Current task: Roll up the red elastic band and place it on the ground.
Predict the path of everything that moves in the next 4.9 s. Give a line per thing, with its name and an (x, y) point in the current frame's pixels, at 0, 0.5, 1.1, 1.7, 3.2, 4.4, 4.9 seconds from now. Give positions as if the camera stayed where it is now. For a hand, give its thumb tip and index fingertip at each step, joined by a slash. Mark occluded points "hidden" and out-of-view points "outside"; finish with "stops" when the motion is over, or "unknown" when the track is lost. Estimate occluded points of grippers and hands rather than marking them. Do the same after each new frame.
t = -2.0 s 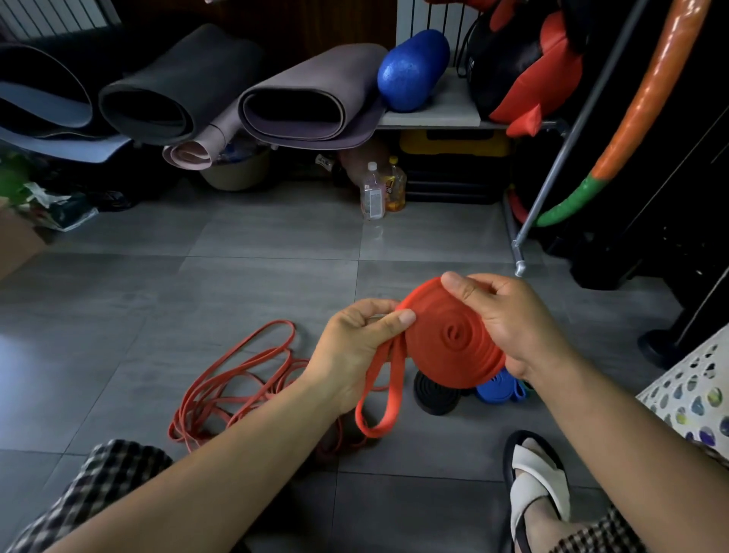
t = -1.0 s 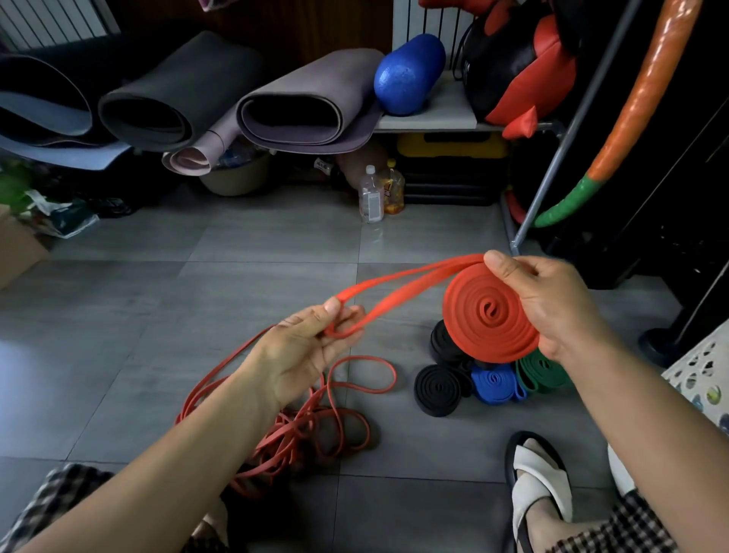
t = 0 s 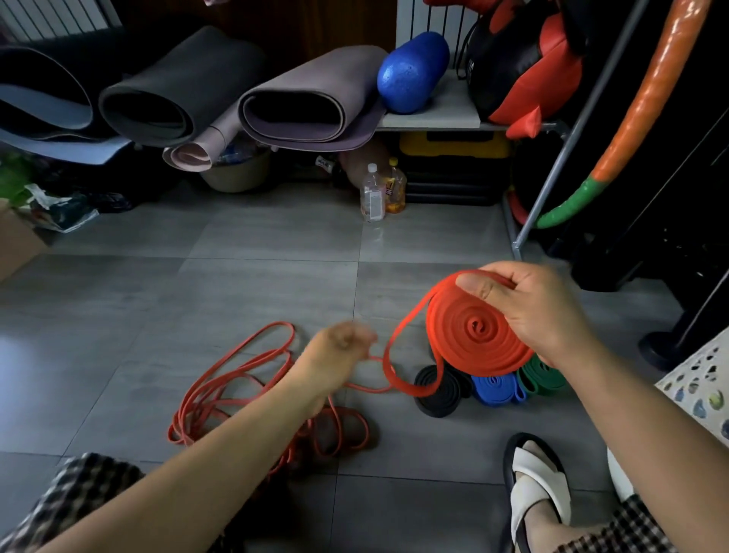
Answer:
bright orange-red elastic band: (477, 326) (458, 348) (460, 323) (435, 402) (432, 445) (428, 438) (419, 443)
long red elastic band: (328, 424) (328, 424) (328, 424) (328, 424) (328, 424) (352, 357) (332, 347)
left hand: (368, 341)/(382, 340) (424, 331)/(426, 319) (426, 326)/(440, 319) (392, 384)/(409, 397) (409, 424)/(409, 417) (367, 392)/(372, 386) (351, 361)/(348, 363)
right hand: (458, 274)/(461, 283) (425, 309)/(424, 311) (473, 263)/(472, 288) (460, 375)/(449, 392) (438, 462)/(437, 467) (418, 428)/(423, 450) (343, 381)/(348, 375)

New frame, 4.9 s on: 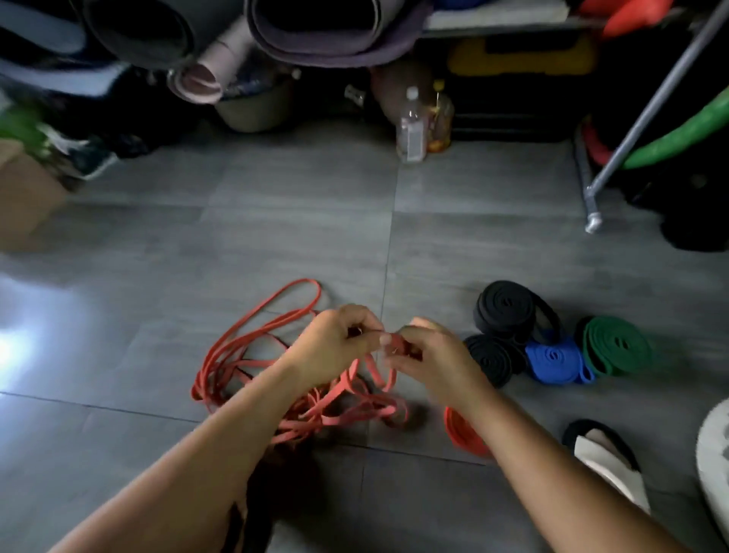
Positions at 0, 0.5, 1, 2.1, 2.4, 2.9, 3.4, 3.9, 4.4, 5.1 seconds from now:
long red elastic band: (364, 382) (371, 348) (421, 348) (411, 326) (394, 301) (419, 337) (407, 255) (424, 295) (430, 212) (423, 284)
left hand: (386, 337)/(383, 340) (362, 372)/(412, 383) (407, 368)/(390, 371) (403, 326)/(370, 359) (354, 335)/(427, 337) (416, 360)/(383, 371) (407, 294)/(414, 265) (412, 296)/(401, 301) (411, 261)/(408, 240) (414, 293)/(411, 291)
right hand: (375, 361)/(382, 352) (365, 437)/(357, 386) (414, 398)/(421, 372) (375, 362)/(374, 339) (373, 361)/(370, 312) (368, 385)/(354, 338) (406, 259)/(396, 245) (404, 327)/(403, 293) (412, 233)/(407, 222) (417, 306)/(407, 276)

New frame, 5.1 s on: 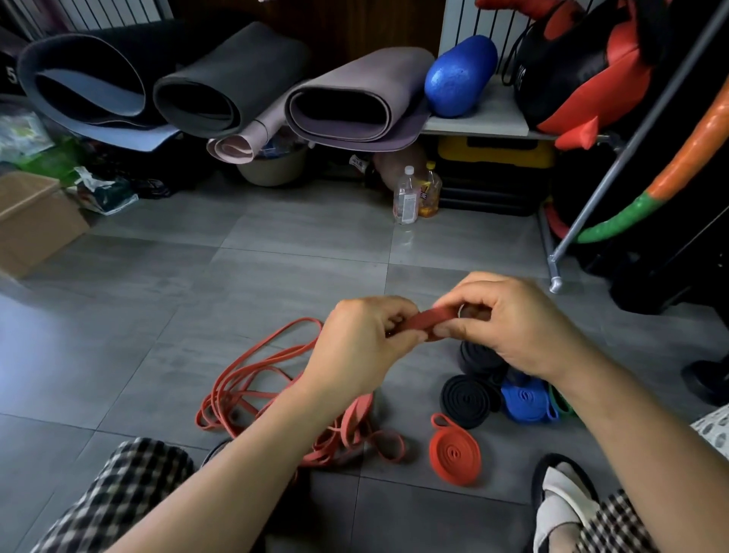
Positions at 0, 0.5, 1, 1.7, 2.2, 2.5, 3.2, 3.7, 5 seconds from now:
long red elastic band: (429, 322) (441, 274) (430, 306) (434, 277) (434, 302) (443, 276) (435, 270) (454, 301) (466, 273)
left hand: (426, 326)/(424, 325) (432, 300)/(436, 286) (426, 307)/(430, 307) (431, 294)/(435, 277) (420, 320)/(426, 293) (422, 289)/(424, 279) (420, 290)/(427, 278) (424, 312)/(427, 294) (439, 296)/(440, 279)
right hand: (428, 334)/(422, 315) (448, 278)/(443, 266) (429, 312)/(424, 273) (451, 283)/(433, 271) (437, 302)/(431, 282) (454, 270)/(447, 258) (447, 274)/(435, 270) (453, 299)/(443, 276) (491, 261)/(481, 243)

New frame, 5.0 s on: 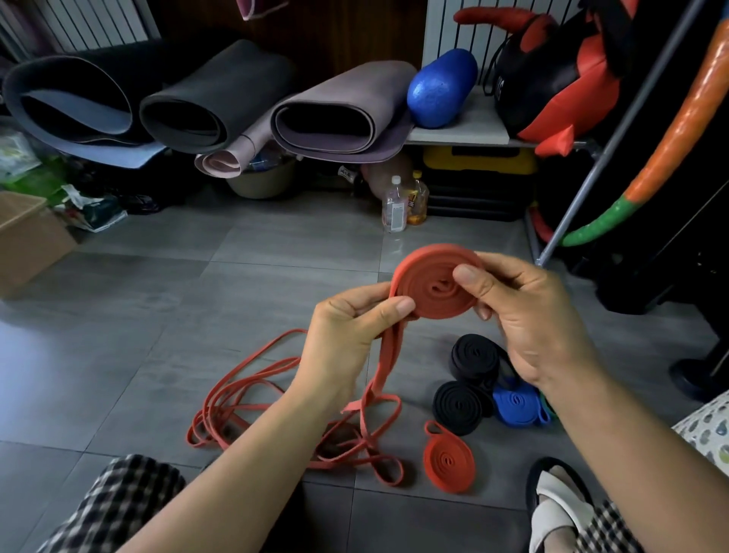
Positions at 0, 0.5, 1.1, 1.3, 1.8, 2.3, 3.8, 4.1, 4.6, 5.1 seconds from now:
long red elastic band: (439, 283) (433, 330) (446, 287) (454, 285) (457, 291) (436, 294) (433, 325) (437, 336) (451, 298) (483, 259)
left hand: (414, 305)/(416, 288) (415, 326)/(420, 317) (413, 310)/(412, 297) (395, 297)/(405, 292) (394, 308)/(411, 286) (411, 306)/(418, 298) (420, 322)/(427, 314) (424, 327)/(430, 311) (417, 301)/(410, 273) (433, 258)/(448, 232)
right hand: (460, 271)/(451, 253) (415, 333)/(409, 307) (460, 269)/(456, 260) (462, 266)/(461, 254) (467, 273)/(465, 263) (451, 282)/(449, 295) (431, 328)/(422, 294) (425, 330)/(426, 315) (461, 282)/(456, 264) (513, 245)/(496, 231)

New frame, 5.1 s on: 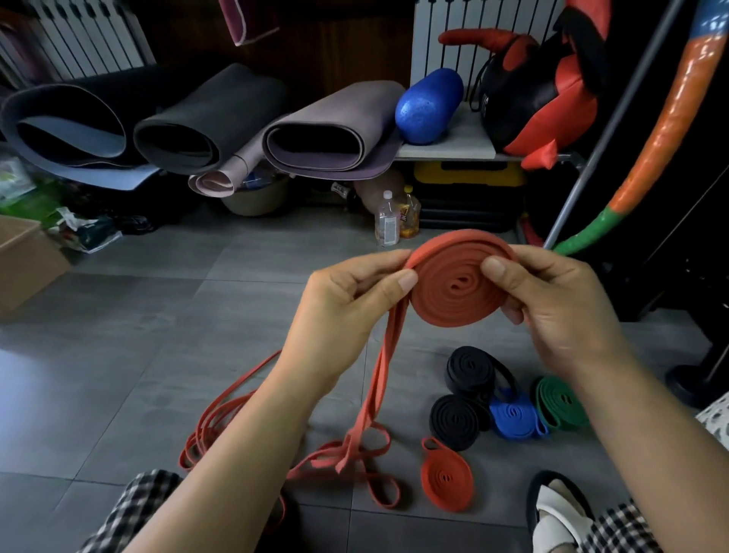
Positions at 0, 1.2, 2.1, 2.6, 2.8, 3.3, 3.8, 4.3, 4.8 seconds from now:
long red elastic band: (460, 279) (437, 348) (440, 366) (477, 290) (486, 275) (463, 297) (571, 301) (485, 335) (442, 365)
thin red elastic band: (222, 416) (222, 416) (222, 416) (222, 416) (222, 416) (222, 416) (256, 459) (232, 457) (228, 433)
left hand: (413, 278)/(426, 253) (412, 334)/(414, 304) (431, 348)/(435, 337) (403, 357)/(406, 341) (371, 380)/(375, 376) (325, 430)/(327, 395) (358, 426)/(340, 447) (264, 373)/(262, 372) (345, 358)/(346, 319)
right hand: (488, 265)/(472, 251) (430, 332)/(423, 319) (417, 365)/(420, 345) (487, 276)/(476, 270) (506, 262)/(489, 256) (482, 284)/(462, 269) (601, 287)/(565, 272) (489, 320)/(485, 316) (435, 355)/(433, 342)

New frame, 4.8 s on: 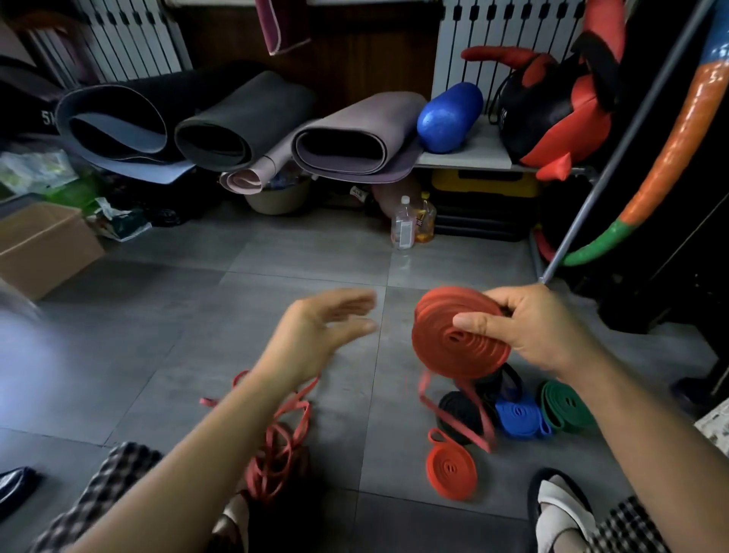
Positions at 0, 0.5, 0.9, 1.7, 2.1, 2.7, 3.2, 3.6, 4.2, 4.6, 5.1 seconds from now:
long red elastic band: (458, 334) (473, 346) (470, 351) (464, 327) (457, 310) (455, 351) (461, 321) (452, 338) (476, 346) (459, 336) (464, 377)
left hand: (372, 328)/(375, 295) (435, 339)/(438, 311) (431, 333)/(425, 321) (425, 320)/(434, 327) (430, 313)/(440, 314) (434, 328)/(442, 324) (431, 331)/(440, 334) (425, 331)/(437, 331) (425, 337)/(440, 341) (421, 333)/(434, 337) (430, 351)/(433, 335)
right hand: (453, 322)/(450, 317) (469, 337)/(468, 332) (451, 336)/(468, 340) (470, 306)/(465, 306) (469, 295)/(466, 308) (447, 309)/(447, 323) (473, 281)/(463, 296) (445, 315)/(451, 297) (460, 316)/(462, 318) (455, 302)/(457, 307) (439, 341)/(445, 343)

